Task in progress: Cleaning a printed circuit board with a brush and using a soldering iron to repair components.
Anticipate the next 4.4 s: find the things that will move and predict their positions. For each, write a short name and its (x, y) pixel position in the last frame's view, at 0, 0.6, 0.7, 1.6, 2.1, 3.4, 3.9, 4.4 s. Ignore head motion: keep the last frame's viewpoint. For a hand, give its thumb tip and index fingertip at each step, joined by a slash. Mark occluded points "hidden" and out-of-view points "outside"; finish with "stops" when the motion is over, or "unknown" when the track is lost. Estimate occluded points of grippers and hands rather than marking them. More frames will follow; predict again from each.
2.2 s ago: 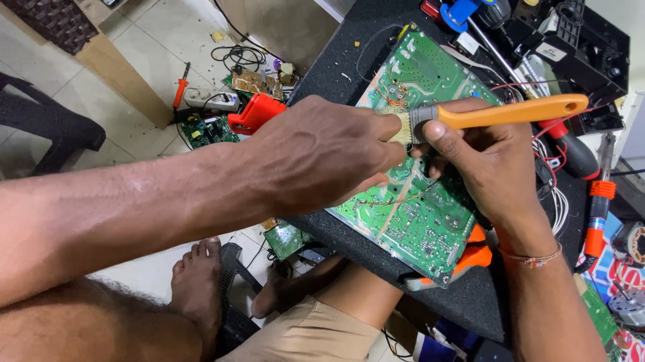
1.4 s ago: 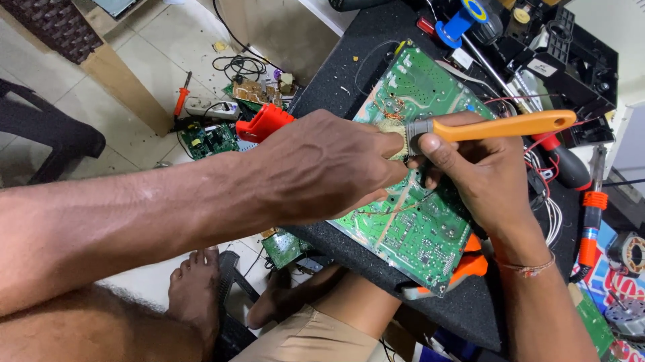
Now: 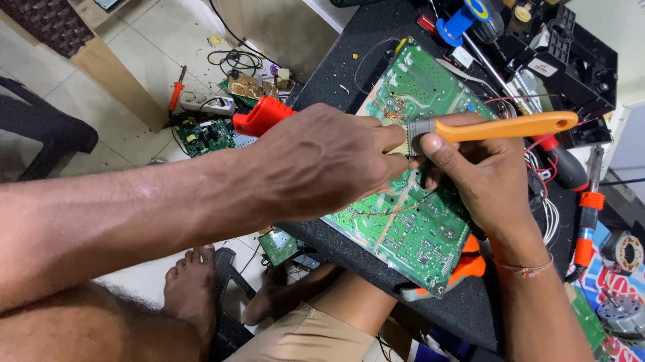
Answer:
orange-handled paint brush: (482, 131) (485, 131) (487, 131) (473, 160) (488, 139) (496, 143) (492, 132) (491, 128)
red utility knife: (265, 117) (266, 118) (266, 119) (225, 144) (180, 143) (5, 90) (188, 82) (245, 101)
left hand: (391, 170)/(399, 163) (393, 172)/(387, 165) (398, 172)/(402, 162) (267, 148)/(254, 145) (224, 140)/(206, 156) (207, 65)/(149, 89) (351, 154)/(314, 144) (377, 161)/(374, 142)
right hand: (425, 143)/(425, 131) (428, 144)/(428, 132) (430, 144)/(430, 131) (419, 200)/(413, 179) (428, 154)/(433, 130) (420, 155)/(423, 134) (429, 142)/(431, 127) (428, 138)/(430, 129)

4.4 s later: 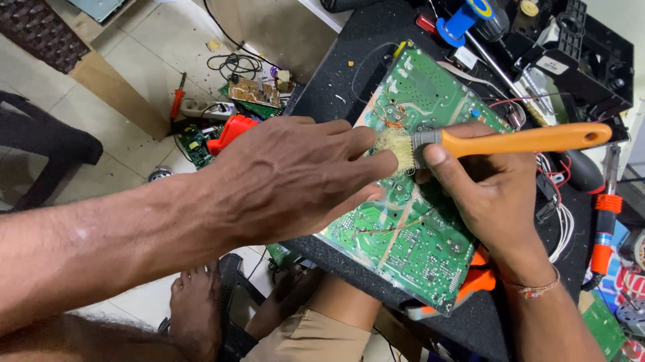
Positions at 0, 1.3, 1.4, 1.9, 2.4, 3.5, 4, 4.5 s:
red utility knife: (235, 131) (249, 132) (249, 131) stops
left hand: (374, 186)/(370, 167) (357, 201)/(360, 193) (362, 203)/(356, 193) (360, 202)/(365, 191) (363, 201)/(357, 192) (367, 198)/(349, 194) (368, 193)/(357, 189) (365, 197)/(352, 192)

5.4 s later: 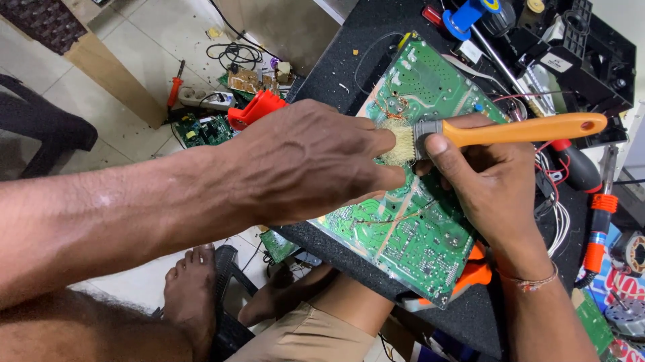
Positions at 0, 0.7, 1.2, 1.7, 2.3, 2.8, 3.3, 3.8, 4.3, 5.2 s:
left hand: (379, 185)/(355, 181) (374, 181)/(354, 177) (371, 182)/(357, 179) (379, 188)/(364, 178) (381, 188)/(354, 181) (376, 192)/(355, 183) (378, 188)/(355, 178) (372, 197)/(362, 186) stops

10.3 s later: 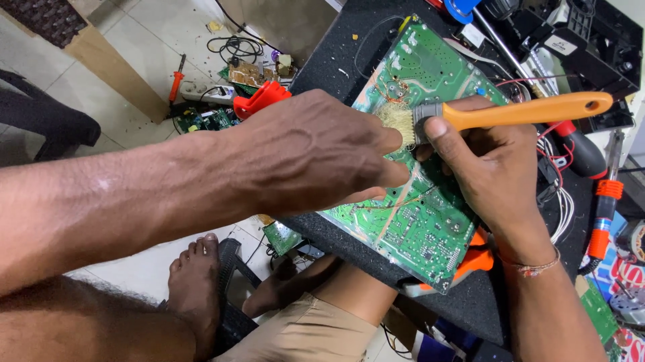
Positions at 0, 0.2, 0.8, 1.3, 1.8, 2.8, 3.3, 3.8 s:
red utility knife: (264, 98) (264, 101) (264, 98) (258, 91) (247, 87) (242, 90) (238, 91) (235, 93)
left hand: (375, 187)/(361, 180) (384, 187)/(366, 175) (379, 195)/(360, 177) (380, 194)/(356, 173) (370, 187)/(355, 168) (368, 180)/(348, 165) (365, 177)/(351, 162) (364, 176)/(350, 163)

